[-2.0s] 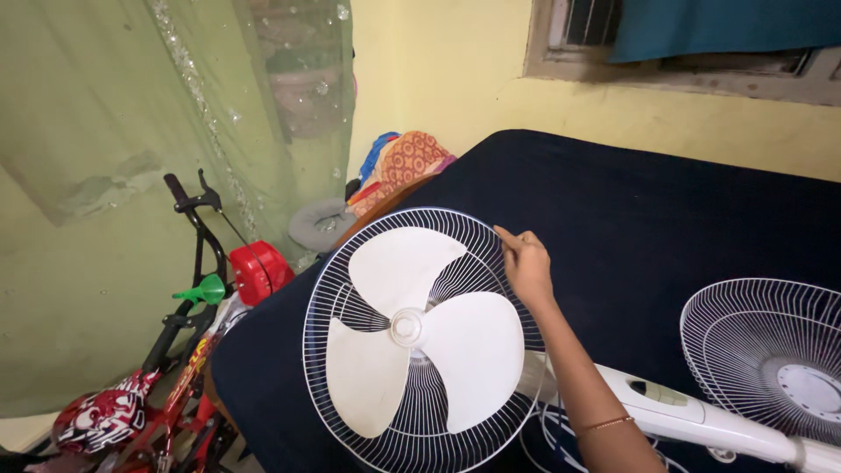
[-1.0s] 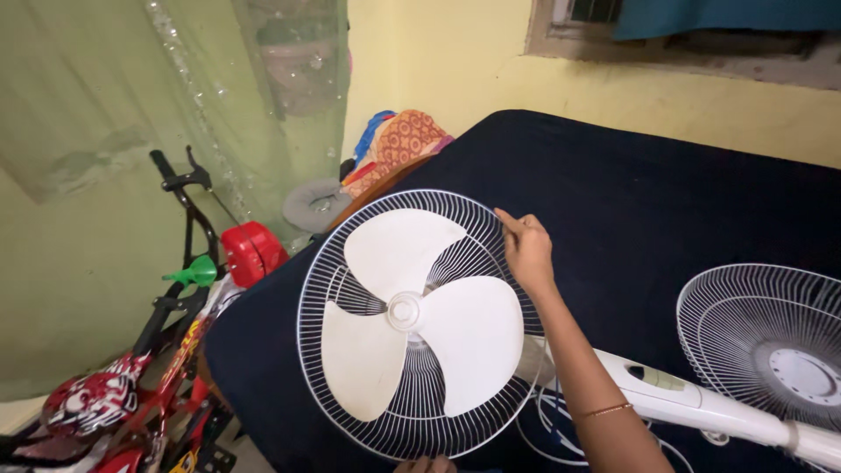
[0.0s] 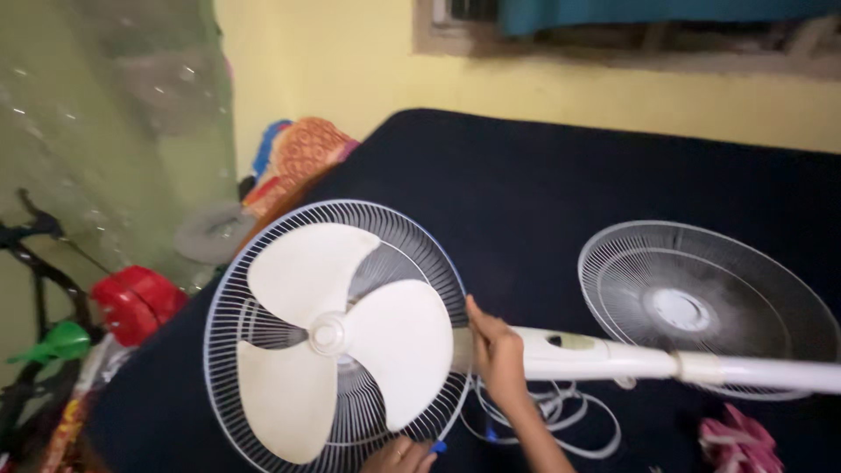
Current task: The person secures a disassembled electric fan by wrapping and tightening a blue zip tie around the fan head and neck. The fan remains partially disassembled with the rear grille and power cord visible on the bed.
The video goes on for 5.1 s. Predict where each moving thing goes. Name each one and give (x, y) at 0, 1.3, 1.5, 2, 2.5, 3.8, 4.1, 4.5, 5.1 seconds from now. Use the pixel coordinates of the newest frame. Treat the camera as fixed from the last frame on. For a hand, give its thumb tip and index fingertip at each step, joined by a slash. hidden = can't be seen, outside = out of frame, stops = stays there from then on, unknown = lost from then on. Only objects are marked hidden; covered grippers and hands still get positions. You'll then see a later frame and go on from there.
blue plastic rim band with clasp: (438, 447) (444, 440) (442, 439) (442, 432) (451, 423) stops
thin metal screw: hidden outside outside outside outside outside outside (601, 468) (507, 445)
left hand: (431, 456)/(425, 448) (435, 453)/(432, 435) (434, 451)/(430, 429) (438, 450)/(453, 387) (446, 443)/(453, 369) (441, 441)/(466, 391) (442, 442)/(467, 387) stops
right hand: (475, 328)/(468, 296) (462, 415)/(458, 388) (458, 421)/(455, 391) (458, 418)/(457, 402) (463, 409)/(459, 395) (584, 454)/(583, 434) outside outside (521, 441)/(514, 432)

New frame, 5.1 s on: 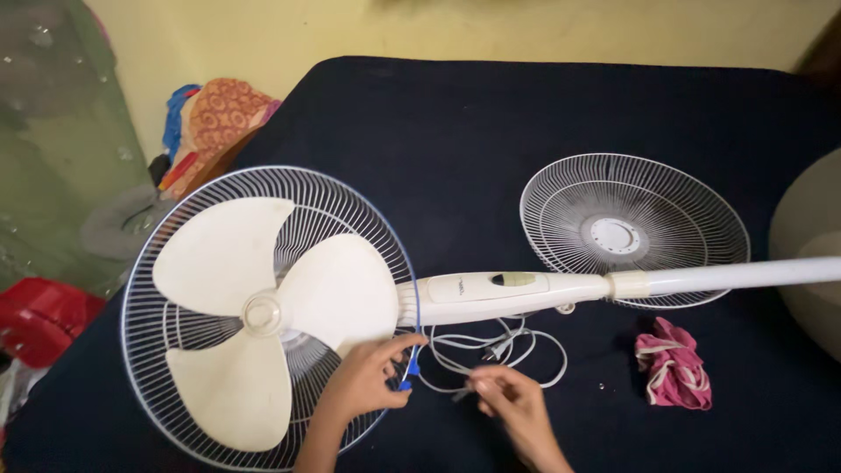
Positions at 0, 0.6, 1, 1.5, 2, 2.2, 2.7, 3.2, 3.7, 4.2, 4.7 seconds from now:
blue plastic rim band with clasp: (409, 377) (413, 366) (417, 341) (415, 288) (419, 286) stops
thin metal screw: (464, 390) (434, 347) (440, 328) (432, 259) (425, 256) (426, 256) (426, 262) (421, 254) (423, 252) (425, 256) (426, 266)
left hand: (406, 396)/(424, 339) (410, 386)/(423, 331) (415, 362)/(421, 308) (421, 305)/(412, 259) (424, 300)/(415, 256) (426, 302)/(416, 256) (426, 305)/(417, 259) (429, 300)/(419, 252) stops
right hand: (481, 383)/(473, 375) (446, 343)/(446, 338) (452, 325)/(453, 319) (440, 255)/(439, 249) (428, 250)/(424, 246) (427, 252)/(423, 247) (425, 264)/(423, 257) (424, 260)/(422, 253) (424, 261)/(424, 255) (423, 270)/(424, 265) (427, 276)/(424, 275)

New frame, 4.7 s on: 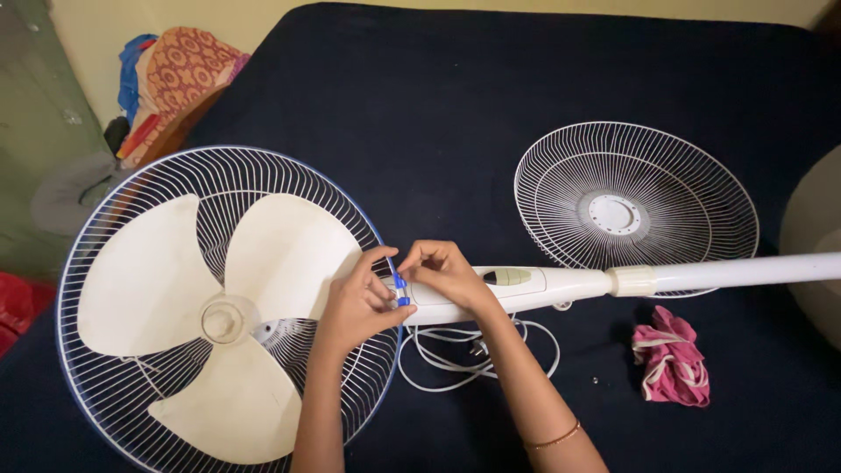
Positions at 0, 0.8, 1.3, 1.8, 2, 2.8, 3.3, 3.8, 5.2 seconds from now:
thin metal screw: (402, 277) hidden hidden hidden hidden (407, 314) (405, 310) stops
left hand: (412, 309)/(395, 250) (409, 300)/(400, 259) (410, 299)/(401, 270) (410, 300)/(407, 279) (411, 301)/(406, 282) (406, 318)/(406, 283) (407, 312)/(403, 279) (402, 308)/(401, 279) (407, 312)/(400, 265)
right hand: (406, 274)/(403, 274) (405, 327)/(408, 285) (413, 318)/(426, 296) (411, 310)/(408, 326) (415, 312)/(411, 331) (418, 311)/(408, 326) (413, 313)/(405, 331) (411, 312)/(403, 328) (414, 313)/(402, 321)

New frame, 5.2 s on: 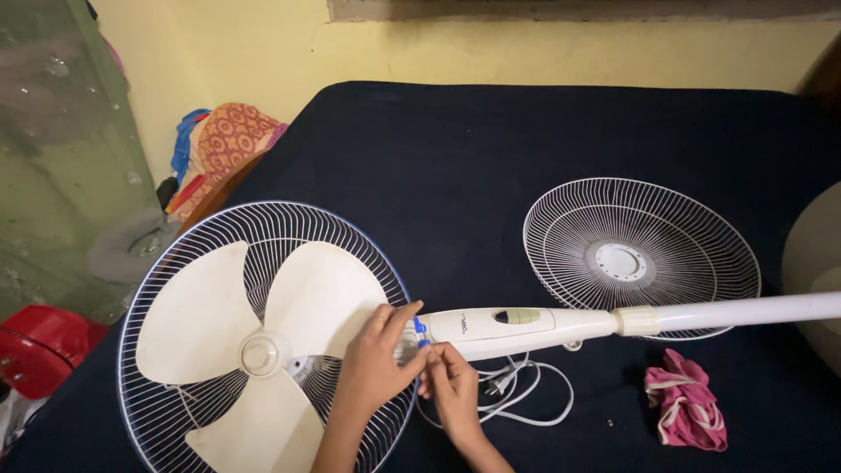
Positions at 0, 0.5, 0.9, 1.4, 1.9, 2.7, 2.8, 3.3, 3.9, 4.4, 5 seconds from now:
blue plastic rim band with clasp: (420, 332) (420, 336) (416, 338) (414, 335) (414, 336) (417, 340) (420, 352) (416, 327) (416, 326) (422, 333) (428, 341)
small metal nut: (610, 422) (610, 422) (610, 422) (610, 422) (538, 380) (440, 324) (423, 313) hidden hidden hidden hidden
left hand: (425, 350)/(418, 306) (427, 354)/(418, 317) (422, 349)/(416, 320) (421, 350)/(417, 318) (418, 347)/(418, 318) (422, 352)/(421, 325) (424, 352)/(424, 325) (425, 335)/(419, 316) (426, 333)/(417, 309) (431, 333)/(428, 307) (433, 337)/(432, 313)
right hand: (432, 353)/(420, 361) (430, 355)/(419, 362) (426, 354)/(417, 361) (425, 359)/(418, 359) (584, 422)/(593, 399) (451, 344)/(453, 335) (430, 325)/(432, 316) (438, 321)/(441, 311) (434, 328)/(435, 320) (440, 328)/(440, 321) (444, 345)/(446, 342)

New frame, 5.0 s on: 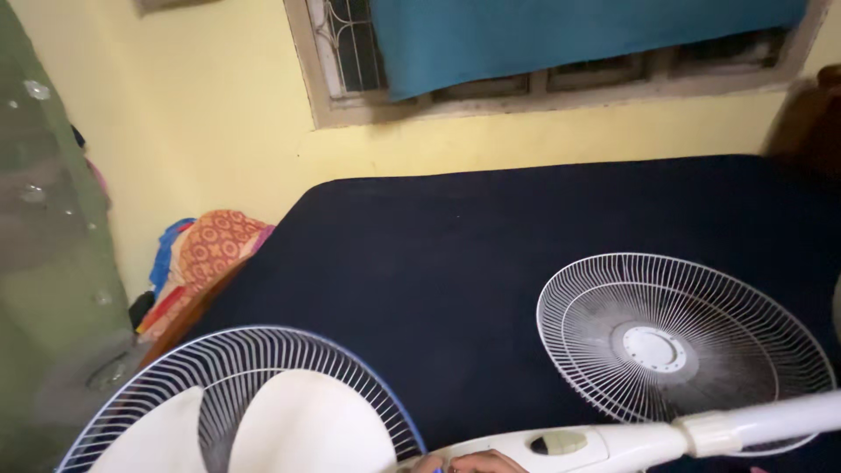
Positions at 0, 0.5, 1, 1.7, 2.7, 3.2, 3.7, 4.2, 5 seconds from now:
blue plastic rim band with clasp: (439, 468) outside outside (418, 464) outside outside outside outside outside
left hand: (444, 461)/(442, 428) outside/(428, 455) outside/(423, 458) outside/(425, 448) outside/(433, 459) outside/(427, 464) outside/(429, 465) outside/(428, 461) outside/(429, 454)
right hand: (459, 468)/(460, 465) (445, 469)/(444, 452) outside/(436, 465) outside outside/(442, 472) outside outside outside outside

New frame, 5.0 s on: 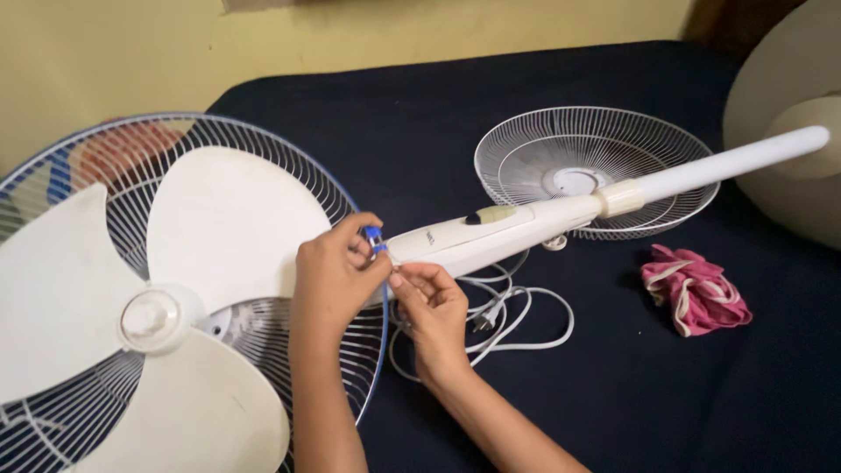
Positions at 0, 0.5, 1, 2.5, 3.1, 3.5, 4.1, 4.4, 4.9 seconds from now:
right hand: (397, 279)/(400, 268) (405, 277)/(401, 264) (397, 277)/(398, 267) (394, 275)/(398, 270) (399, 270)/(386, 278) (415, 261)/(396, 278) (393, 278)/(392, 274) (394, 272)/(388, 272) (401, 265)/(390, 278)

